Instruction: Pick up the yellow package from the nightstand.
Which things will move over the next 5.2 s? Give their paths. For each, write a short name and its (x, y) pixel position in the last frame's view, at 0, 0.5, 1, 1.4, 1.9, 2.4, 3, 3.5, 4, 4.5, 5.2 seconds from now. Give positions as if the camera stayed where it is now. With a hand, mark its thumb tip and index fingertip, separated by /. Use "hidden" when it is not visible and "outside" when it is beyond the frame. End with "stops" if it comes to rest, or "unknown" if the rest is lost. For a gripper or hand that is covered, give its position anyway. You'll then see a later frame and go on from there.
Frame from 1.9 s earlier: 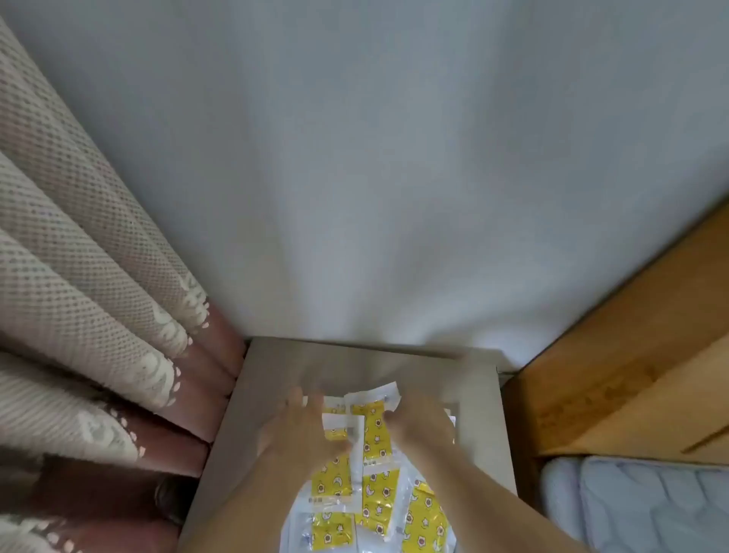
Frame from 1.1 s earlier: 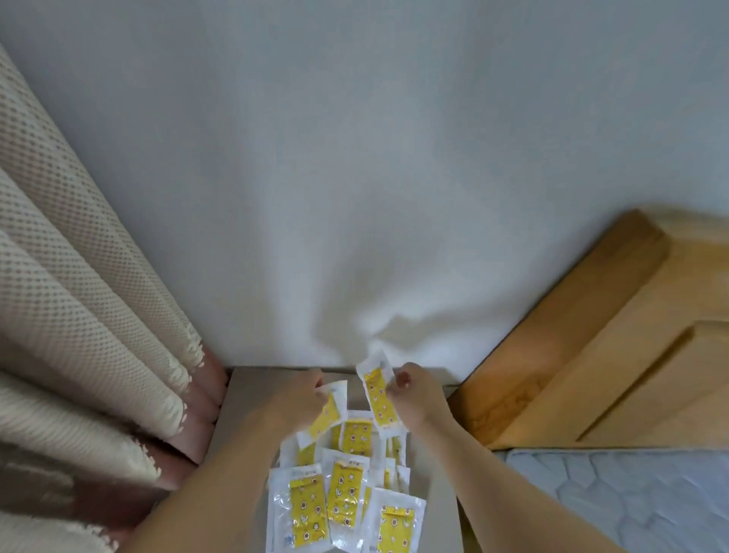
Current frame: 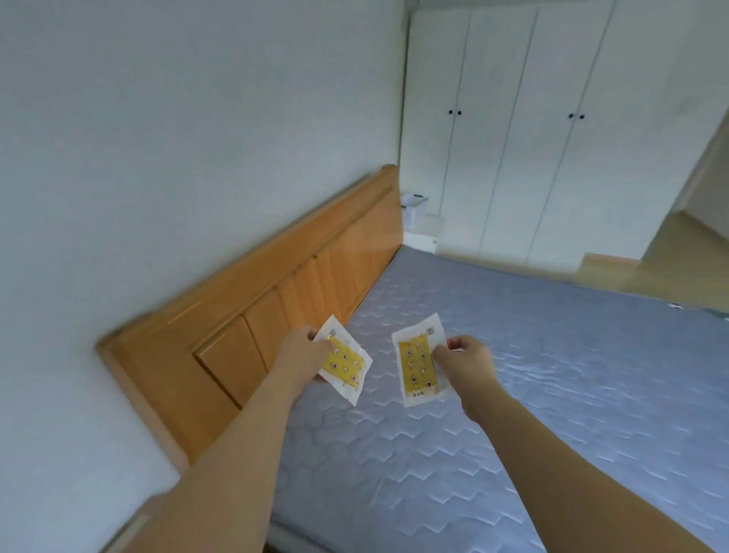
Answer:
yellow package with white border: (343, 360) outside hidden hidden hidden hidden outside outside outside outside outside
yellow package with white border: (420, 361) outside hidden hidden hidden hidden outside outside outside outside outside
left hand: (328, 342)/(329, 342) outside unknown
right hand: (439, 350)/(437, 350) outside unknown

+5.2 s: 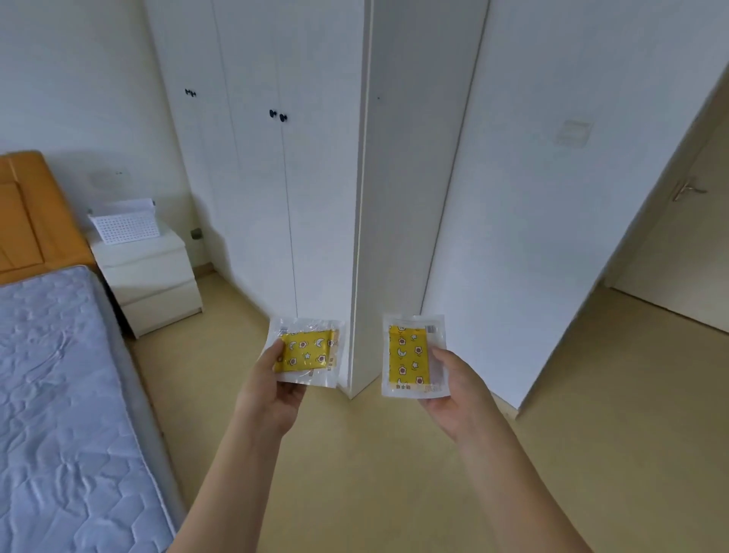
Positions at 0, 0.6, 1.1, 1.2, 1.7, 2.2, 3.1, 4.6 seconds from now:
yellow package with white border: (305, 351) (205, 237) (127, 194) (125, 189) (101, 167) (85, 162) (126, 234) (107, 188)
yellow package with white border: (411, 356) (263, 217) (186, 182) (180, 178) (146, 160) (125, 171) (143, 236) (116, 185)
left hand: (290, 342)/(295, 339) (192, 236)/(193, 240) (113, 191)/(114, 197) (111, 187)/(113, 193) (91, 165)/(91, 169) (76, 159)/(77, 159) (116, 226)/(117, 226) (107, 179)/(102, 177)
right hand: (426, 352)/(419, 346) (272, 218)/(267, 218) (194, 182)/(191, 182) (186, 178)/(183, 178) (152, 160)/(150, 160) (130, 169)/(130, 170) (147, 230)/(144, 233) (128, 176)/(130, 177)

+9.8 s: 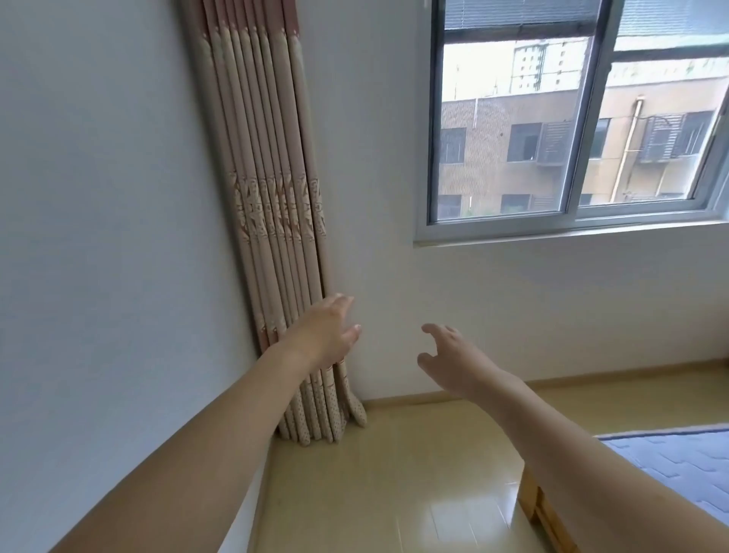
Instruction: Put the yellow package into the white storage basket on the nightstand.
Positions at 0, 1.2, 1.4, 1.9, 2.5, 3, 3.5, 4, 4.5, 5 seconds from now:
left hand: (359, 325)/(350, 295) (513, 211)/(515, 203) (533, 206)/(537, 199) (628, 202)/(635, 197) outside outside outside outside outside outside
right hand: (422, 351)/(423, 322) (536, 223)/(543, 217) (561, 218)/(570, 213) (649, 219)/(665, 217) outside outside outside outside outside outside

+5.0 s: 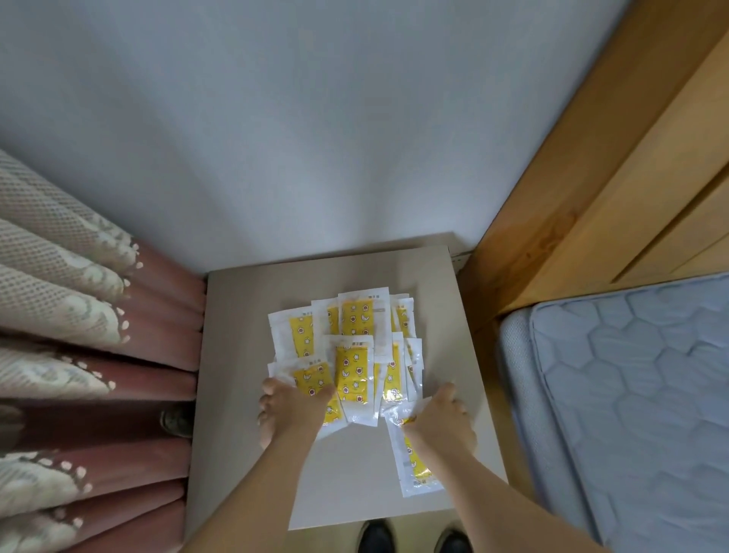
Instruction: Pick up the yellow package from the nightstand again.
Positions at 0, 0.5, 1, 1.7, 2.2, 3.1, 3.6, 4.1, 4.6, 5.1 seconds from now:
yellow package with white border: (314, 390) (317, 403) (384, 360) hidden hidden hidden hidden hidden hidden hidden
yellow package with white border: (416, 452) (421, 446) (561, 371) hidden hidden hidden hidden hidden hidden hidden
left hand: (334, 384)/(279, 392) (295, 412)/(300, 405) (361, 330)/(365, 347) unknown
right hand: (418, 418)/(443, 395) (432, 422)/(433, 404) (591, 375)/(556, 354) unknown

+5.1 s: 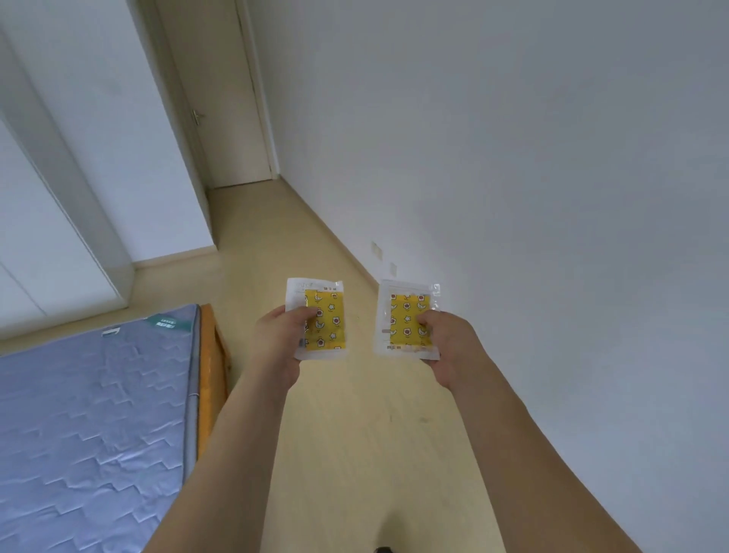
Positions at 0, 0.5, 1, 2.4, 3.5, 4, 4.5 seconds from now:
yellow package with white border: (320, 318) (264, 229) (261, 168) (135, 144) outside outside outside
yellow package with white border: (409, 319) (329, 213) (306, 157) (163, 133) outside outside outside
left hand: (319, 315)/(318, 306) (263, 222)/(257, 221) (259, 164)/(256, 164) (133, 141)/(129, 142) outside outside outside
right hand: (417, 321)/(413, 316) (335, 212)/(331, 208) (310, 156)/(306, 152) (167, 132)/(163, 131) outside outside outside

